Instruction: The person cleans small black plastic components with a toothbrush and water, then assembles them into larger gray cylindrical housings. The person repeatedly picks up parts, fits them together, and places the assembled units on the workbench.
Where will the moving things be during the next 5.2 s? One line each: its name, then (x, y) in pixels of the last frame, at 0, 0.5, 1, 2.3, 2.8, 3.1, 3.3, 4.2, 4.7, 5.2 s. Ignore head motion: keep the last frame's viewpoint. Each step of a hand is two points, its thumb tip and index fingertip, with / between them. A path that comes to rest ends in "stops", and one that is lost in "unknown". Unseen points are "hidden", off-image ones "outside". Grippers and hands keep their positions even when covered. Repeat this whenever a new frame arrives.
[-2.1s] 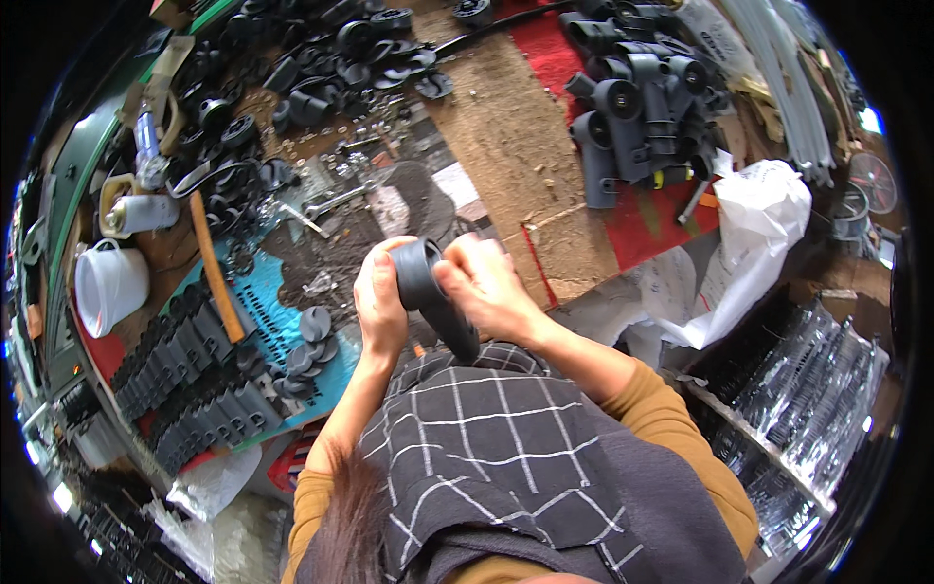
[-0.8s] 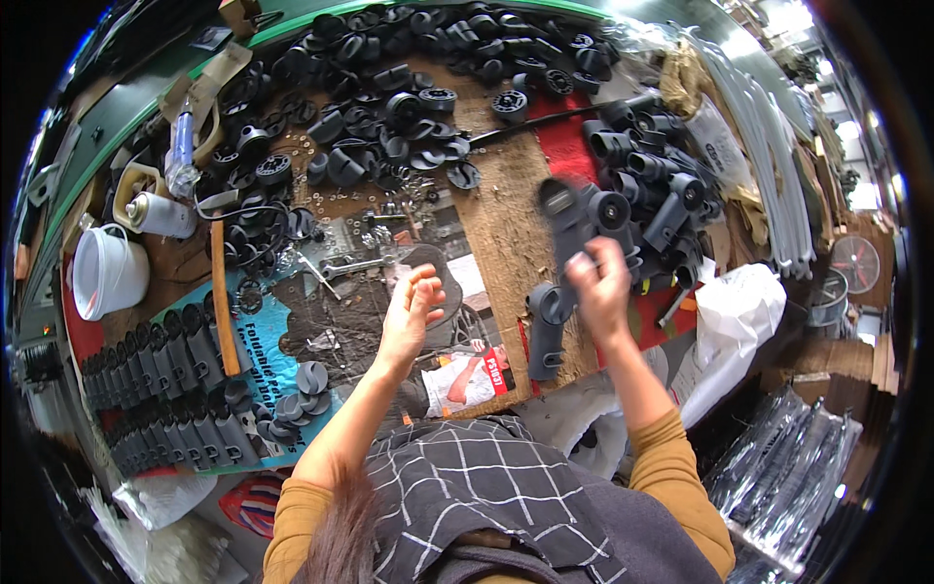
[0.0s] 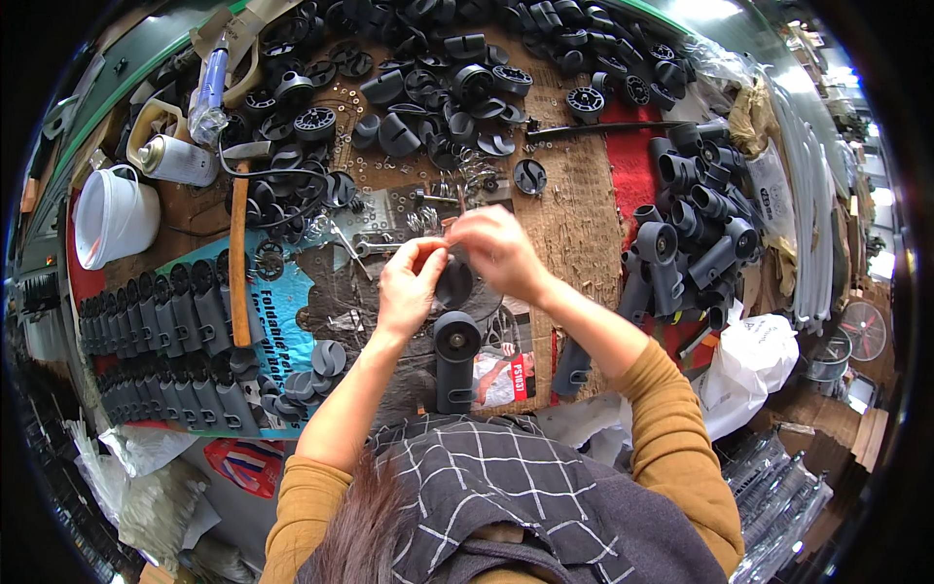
gray plastic housing with round head: (572, 365) (572, 365) (572, 365) (572, 365) (572, 365) (572, 365) (572, 365) (572, 365) (572, 365) (587, 343)
gray plastic housing with round head: (455, 359) (455, 359) (455, 359) (454, 364) (452, 372) (456, 406) (465, 413) (460, 381) (481, 395) (500, 394)
round gray plastic cap: hidden (333, 357) (390, 335) (454, 328) (467, 341) (476, 399) (484, 407) (456, 357) (480, 368) (524, 359)
left hand: (440, 257)/(440, 249) (367, 367)/(363, 363) (386, 333)/(382, 319) (442, 331)/(438, 307) (449, 372)/(435, 298) (464, 441)/(467, 358) (471, 444)/(476, 369) (400, 339)/(437, 329) (421, 331)/(466, 341) (518, 392)/(492, 323)
right hand: (484, 222)/(469, 215) (518, 122)/(526, 121) (480, 154)/(497, 152) (465, 334)/(472, 321) (479, 335)/(474, 320) (476, 400)/(484, 395) (485, 404)/(491, 400) (450, 412)/(477, 358) (462, 430)/(505, 373) (538, 369)/(566, 350)

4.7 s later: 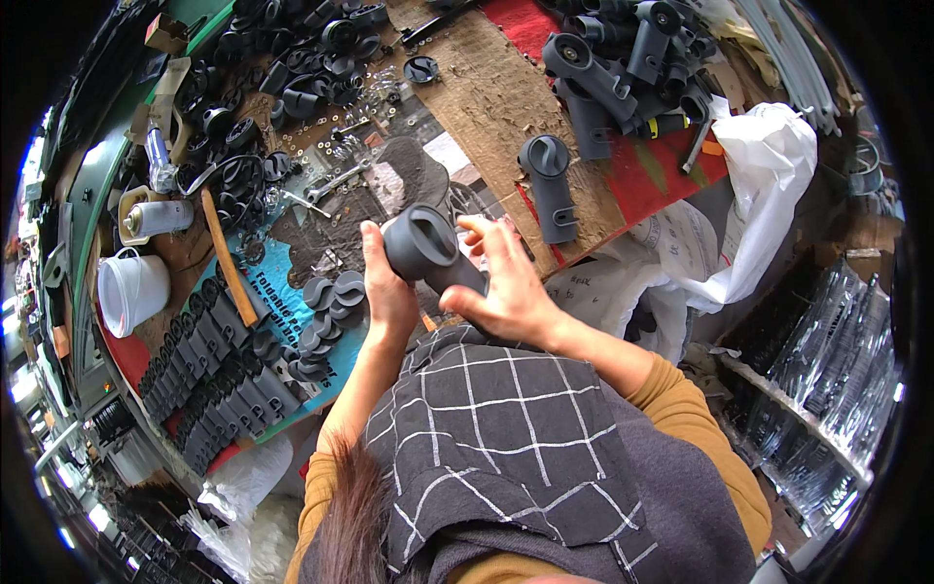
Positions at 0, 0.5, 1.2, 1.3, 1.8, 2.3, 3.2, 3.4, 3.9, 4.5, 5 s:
gray plastic housing with round head: (550, 185) (544, 175) (618, 282) (654, 325) hidden hidden hidden hidden hidden hidden hidden
gray plastic housing with round head: (441, 260) (458, 250) (624, 326) (652, 343) hidden hidden hidden hidden hidden hidden hidden
gray plastic housing with round head: (587, 74) (587, 74) (587, 74) (587, 74) (587, 74) (520, 152) (434, 256) stops
round dark plastic cap with ridge: (420, 70) (420, 70) (420, 70) (420, 70) (420, 70) (420, 70) (418, 182) (424, 211) (433, 224) stops
round gray plastic cap: (430, 235) (470, 208) (661, 318) (679, 338) hidden hidden hidden hidden hidden hidden hidden
left hand: (359, 224)/(412, 220) (480, 244)/(420, 188) (519, 252)/(510, 204) (499, 247)/(491, 207) (458, 250)/(453, 233) (445, 195)/(433, 183) (394, 180)/(398, 168) (420, 222)/(412, 205) stops
right hand: (437, 304)/(457, 230) (505, 220)/(533, 195) (621, 336)/(611, 316) (642, 334)/(641, 331) (605, 190)/(621, 182) (516, 189)/(539, 148) (426, 167)/(412, 160) (437, 207)/(437, 196) (444, 229)/(455, 211) stops

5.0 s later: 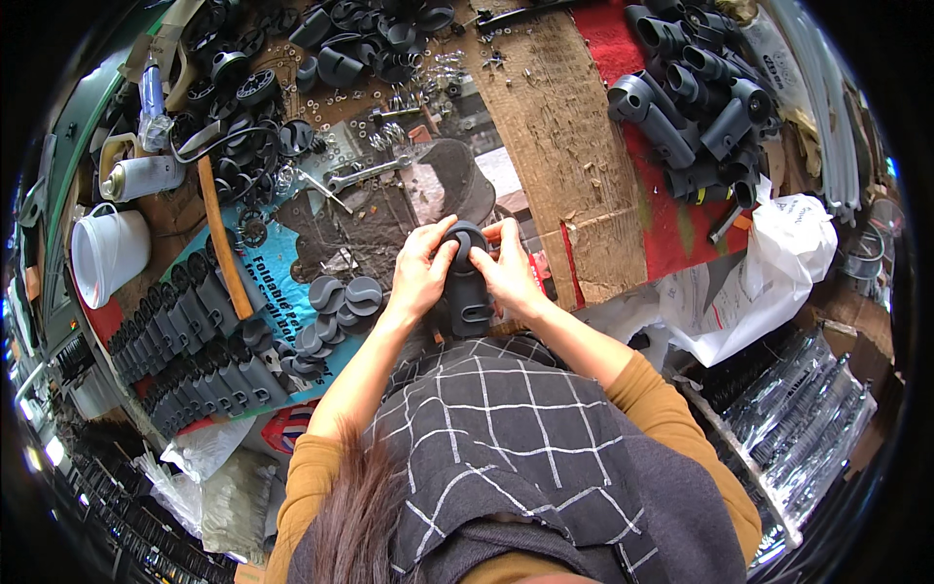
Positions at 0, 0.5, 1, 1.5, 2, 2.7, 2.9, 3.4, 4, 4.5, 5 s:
gray plastic housing with round head: (466, 280) (471, 303) (473, 307) (458, 285) (475, 315) (597, 237) (590, 242) stops
gray plastic housing with round head: (652, 118) (652, 118) (652, 118) (652, 118) (652, 118) (652, 118) (650, 113) (444, 222) (454, 273) stops
round dark plastic cap with ridge: (463, 245) (480, 282) (494, 300) (459, 259) (481, 291) (592, 207) stops
round gray plastic cap: hidden hidden hidden hidden hidden hidden hidden hidden (407, 186) (403, 232) (401, 272)
left hand: (454, 244)/(450, 216) (484, 332)/(462, 246) (490, 331)/(453, 247) (374, 234)/(436, 229) (414, 245)/(460, 242) (406, 281)/(390, 258) (382, 303)/(370, 283) (434, 206)/(421, 182) (395, 182)/(397, 175) (389, 243)/(378, 235) (391, 272)/(387, 268)
right hand: (469, 250)/(484, 234) (482, 277)/(494, 274) (487, 286)/(498, 272) (464, 333)/(481, 248) (472, 295)/(493, 283) (576, 225)/(629, 188) (638, 149)/(675, 124) (452, 134)/(464, 113) (420, 119)/(409, 115) (412, 97)/(429, 86) (421, 161)/(434, 157)

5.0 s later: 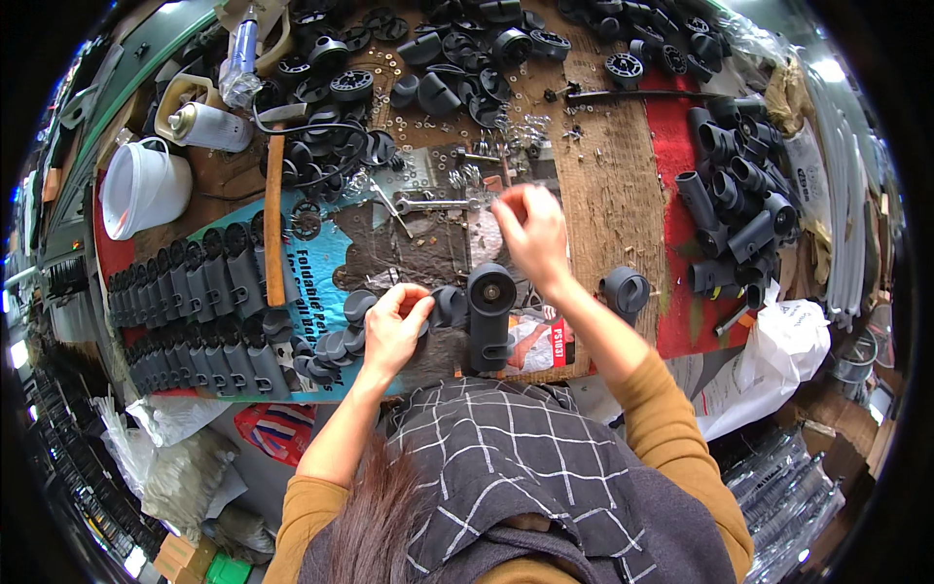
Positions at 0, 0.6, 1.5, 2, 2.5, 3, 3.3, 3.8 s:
round gray plastic cap: (447, 305) (417, 306) (417, 306) (417, 306) (417, 306) (417, 306) hidden hidden
round dark plastic cap with ridge: hidden hidden (502, 89) (521, 127) (499, 271) (488, 284) stops
black cylindrical plastic part: (438, 95) (446, 127) (538, 82) (547, 83) stops
round black plastic cap: (404, 91) (404, 91) (422, 85) (463, 140) (439, 144) stops
left hand: (433, 302)/(429, 297) (424, 194)/(418, 183) (442, 73)/(413, 60) (482, 144)/(475, 126) (501, 286)/(493, 257) (482, 287)/(470, 267) (479, 285)/(474, 258) (479, 291)/(475, 259)
right hand: (491, 209)/(502, 208) (460, 136)/(468, 118) (534, 86)/(545, 69) (537, 131)/(534, 121) (521, 278)/(520, 259) (505, 293)/(520, 294) (500, 290)/(507, 266) (497, 295)/(506, 271)

